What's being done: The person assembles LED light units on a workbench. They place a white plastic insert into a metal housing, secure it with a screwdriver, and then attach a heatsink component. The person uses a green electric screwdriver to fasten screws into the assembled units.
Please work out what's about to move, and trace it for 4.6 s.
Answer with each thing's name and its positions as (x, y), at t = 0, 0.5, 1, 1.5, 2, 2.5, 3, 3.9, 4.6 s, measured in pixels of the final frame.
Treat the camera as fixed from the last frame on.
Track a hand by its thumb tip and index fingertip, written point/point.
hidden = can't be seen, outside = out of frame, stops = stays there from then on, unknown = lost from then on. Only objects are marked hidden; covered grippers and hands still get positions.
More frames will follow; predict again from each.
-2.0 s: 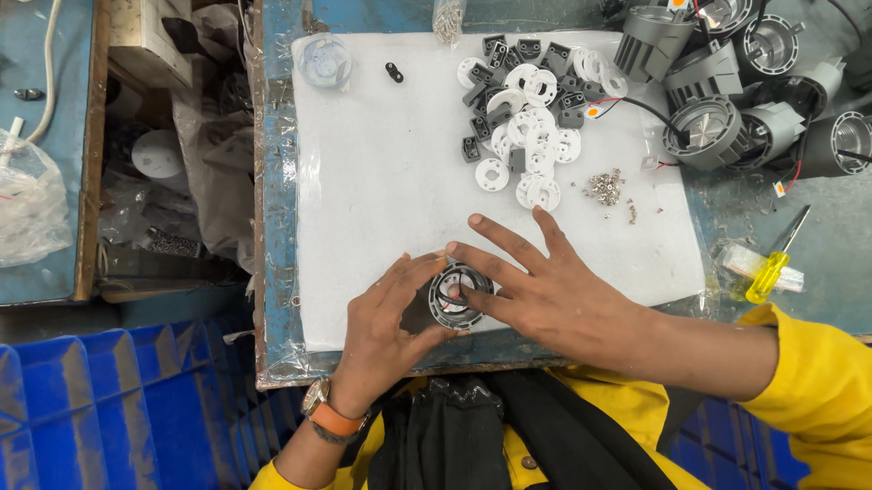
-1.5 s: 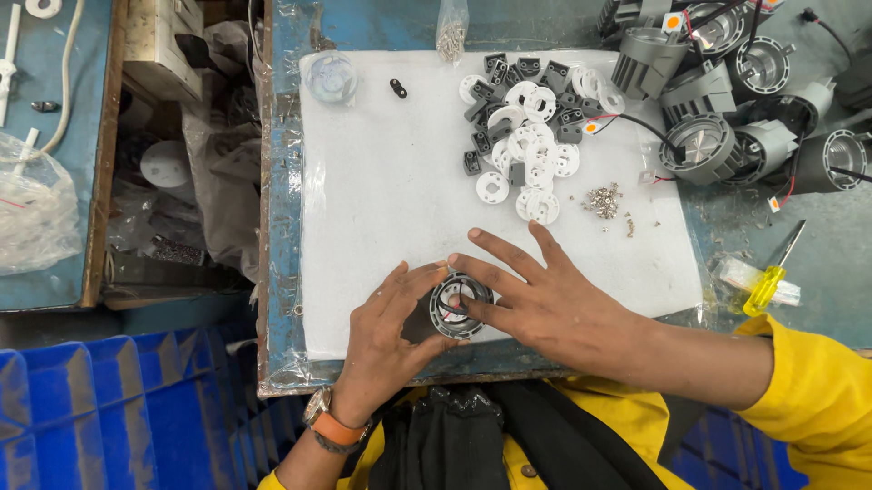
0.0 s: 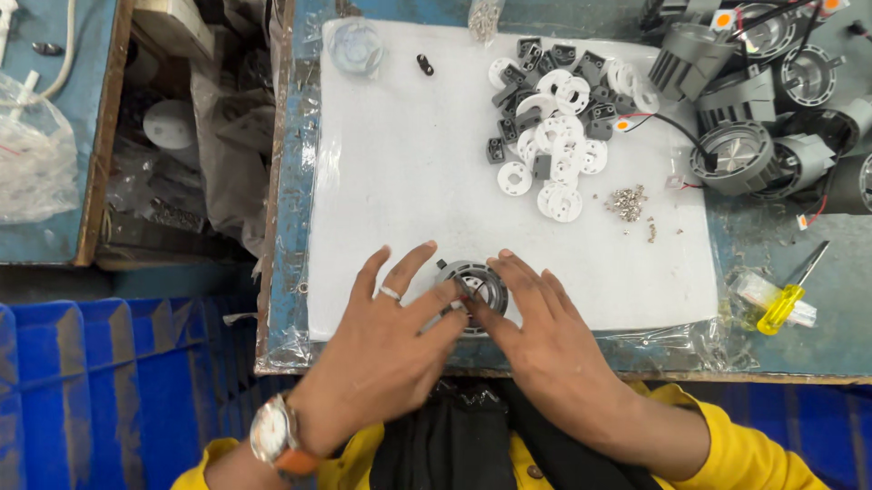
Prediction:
left hand: (433, 345)/(460, 314) (441, 357)/(462, 317) (443, 353)/(460, 322) (471, 372)/(476, 322) (446, 345)/(470, 318) (457, 346)/(469, 323) stops
right hand: (513, 339)/(473, 290) (518, 340)/(476, 293) (516, 350)/(495, 309) (542, 348)/(535, 307) (530, 338)/(518, 316) stops

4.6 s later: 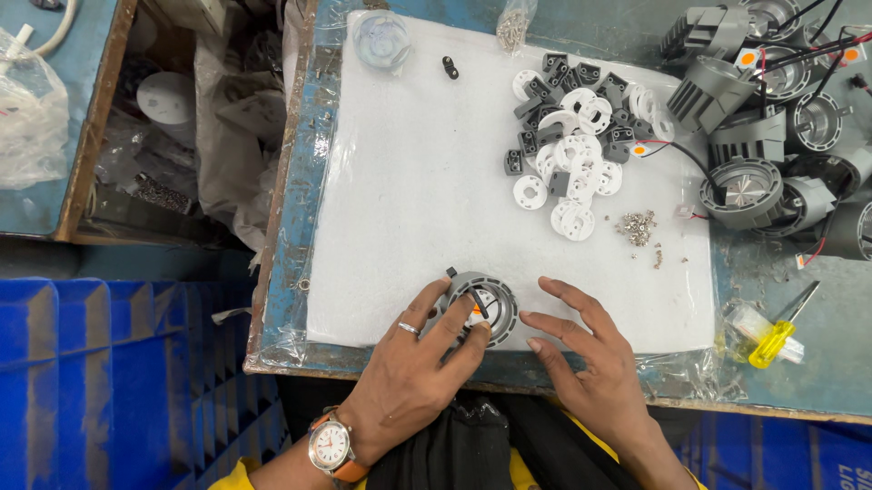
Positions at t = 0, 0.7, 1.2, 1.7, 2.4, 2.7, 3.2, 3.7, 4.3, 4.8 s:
grey round LED light housing with white insert: (482, 309) (482, 308) (481, 307) (484, 305) (483, 304) (480, 305) (468, 305) (480, 298) (482, 294) (469, 295)
right hand: (531, 345)/(525, 321) (530, 346)/(525, 319) (529, 346)/(524, 318) (530, 343)/(525, 319) (530, 343)/(524, 318) (527, 343)/(521, 318) (699, 232)/(709, 225) (616, 205)/(628, 205) (565, 267)/(556, 249) (488, 299)/(486, 286)

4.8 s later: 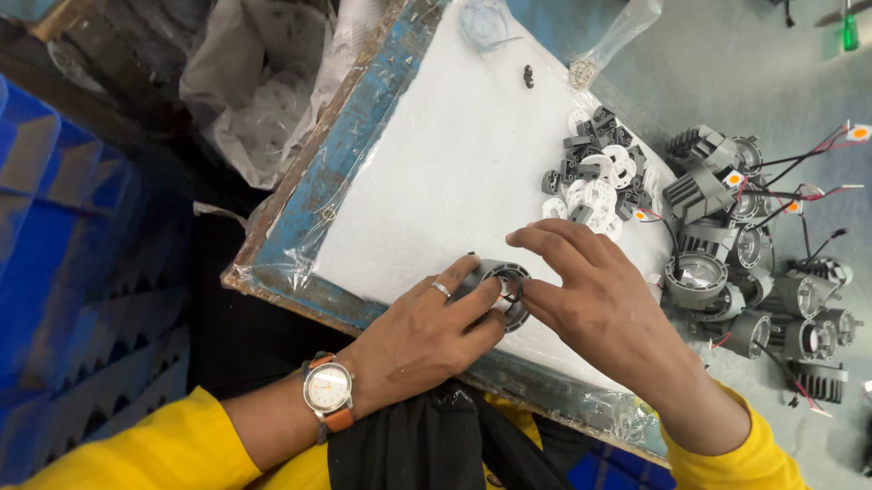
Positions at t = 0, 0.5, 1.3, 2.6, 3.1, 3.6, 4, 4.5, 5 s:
grey round LED light housing with white insert: (501, 294) (503, 292) (490, 300) (517, 289) (515, 287) (516, 289) (518, 297) (516, 299) (540, 304)
green electric screwdriver: hidden hidden outside (799, 291) (797, 308) (806, 315) (845, 313) outside outside
left hand: (476, 336)/(492, 314) (477, 334)/(489, 313) (458, 326)/(489, 316) (487, 326)/(513, 306) (485, 324)/(513, 302) (482, 324)/(514, 305) (480, 327)/(512, 310) (480, 324)/(512, 309) (513, 343)/(540, 308)
right hand: (525, 302)/(530, 290) (525, 298)/(527, 289) outside outside/(804, 258) outside/(776, 282) outside/(760, 275) outside outside outside

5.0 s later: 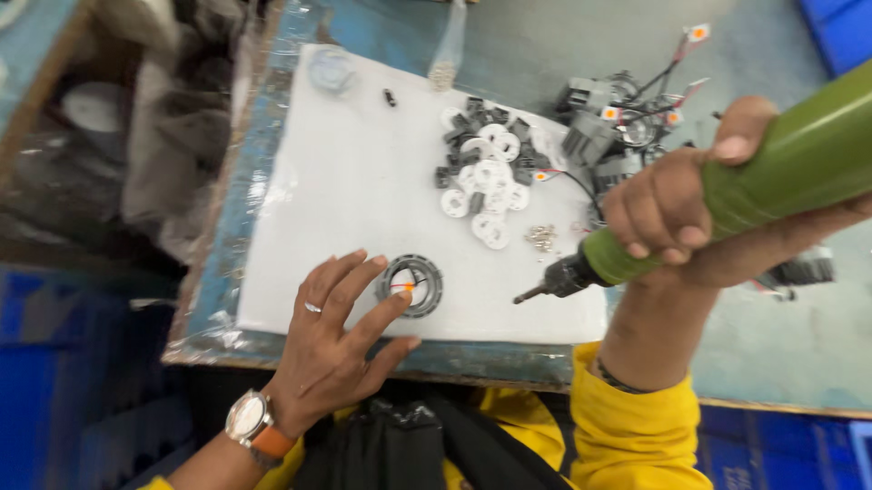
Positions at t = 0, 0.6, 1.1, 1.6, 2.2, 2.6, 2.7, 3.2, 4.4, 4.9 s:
grey round LED light housing with white insert: (409, 286) (433, 288) (433, 288) (433, 288) (433, 288) (433, 288) (433, 288) (433, 288) (423, 284) (425, 292)
green electric screwdriver: (722, 191) (700, 240) (826, 218) outside outside (685, 294) (673, 291) (642, 276) (603, 242) (601, 261)
small silver screw: hidden hidden hidden hidden hidden (463, 336) (460, 334) (449, 320) hidden hidden
left hand: (405, 327)/(400, 288) (462, 215)/(513, 206) (504, 233)/(515, 229) (524, 247)/(518, 245) (448, 285)/(439, 269) (457, 341)/(438, 329) (453, 339)/(437, 326) (448, 334)/(433, 323) (442, 323)/(428, 265) (450, 324)/(427, 252)
right hand: outside/(735, 167) (786, 182)/(762, 171) outside/(739, 235) outside/(748, 220) outside/(808, 220) outside/(788, 216) (813, 279)/(773, 219) (824, 304)/(718, 220) (751, 303)/(575, 227) (756, 330)/(562, 245)

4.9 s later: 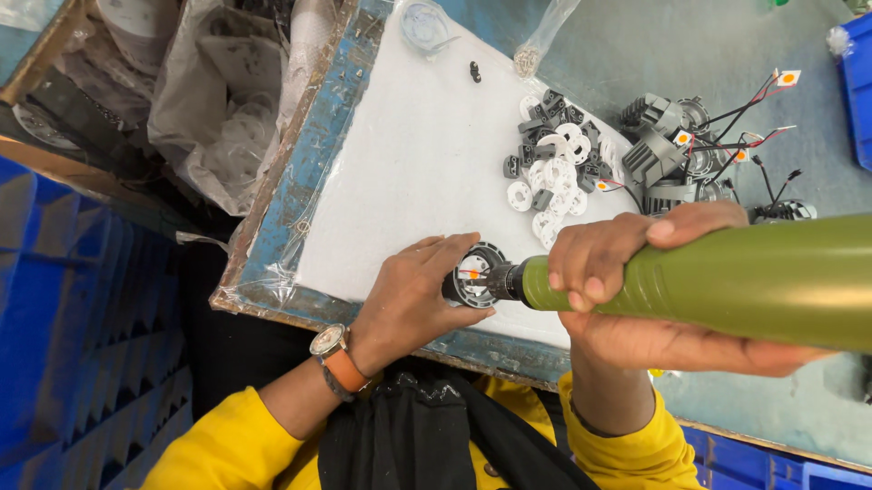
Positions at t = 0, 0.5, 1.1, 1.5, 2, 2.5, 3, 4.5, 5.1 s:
grey round LED light housing with white insert: (474, 275) (478, 273) (489, 271) (485, 271) (484, 266) (490, 278) (498, 285) (518, 287) (521, 288)
green electric screwdriver: (695, 279) (744, 261) (735, 245) (710, 234) (688, 247) (787, 204) hidden (838, 86) (838, 86)
left hand: (486, 310)/(476, 233) (484, 311)/(476, 234) (486, 314)/(472, 283) (485, 314)/(469, 282) (484, 310)/(469, 276) (483, 321)/(486, 237) (489, 324)/(488, 248) (509, 320)/(505, 250) (512, 323)/(506, 252)
right hand: (855, 378)/(660, 256) outside/(840, 217) outside/(758, 221) outside/(694, 222) (826, 297)/(683, 246) (857, 228)/(804, 174) (492, 303)/(499, 282) (513, 299)/(520, 269) (521, 294)/(515, 276)

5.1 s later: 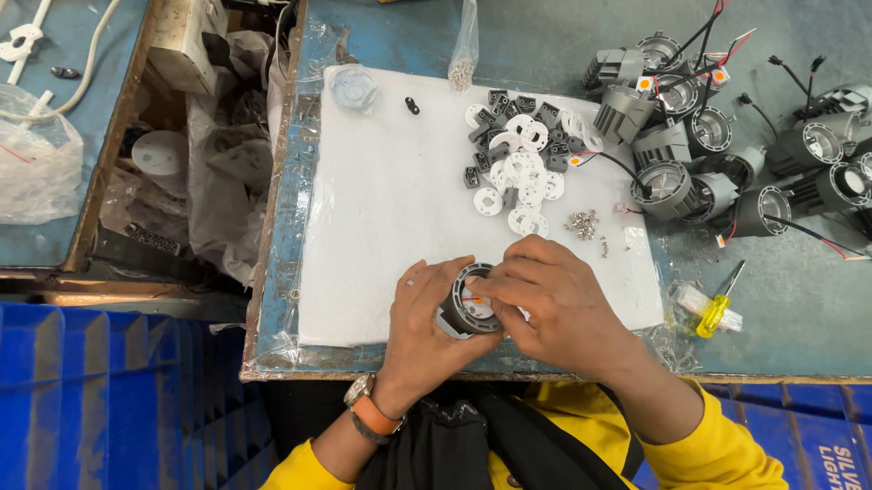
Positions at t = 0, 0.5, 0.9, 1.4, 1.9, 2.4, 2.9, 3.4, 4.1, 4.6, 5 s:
grey round LED light housing with white insert: (476, 299) (476, 301) (478, 303) (488, 307) (512, 305) (550, 322) (579, 342) (558, 350) (505, 343) (569, 303) (570, 304)
left hand: (500, 330)/(472, 264) (501, 330)/(474, 267) (504, 338)/(476, 272) (517, 341)/(486, 271) (532, 335)/(509, 265) (598, 376)/(568, 261) (609, 415)/(610, 284) (567, 398)/(553, 343) (514, 337)/(508, 290) (557, 270)/(568, 254) (557, 289)/(558, 266)
right hand: (492, 301)/(477, 287) (486, 292)/(484, 276) (494, 300)/(477, 283) (505, 299)/(484, 269) (516, 293)/(501, 259) (553, 290)/(539, 284) (555, 319)/(546, 306) (550, 346)/(547, 328) (548, 353)/(535, 345) (575, 299)/(559, 285) (574, 296)/(564, 282)

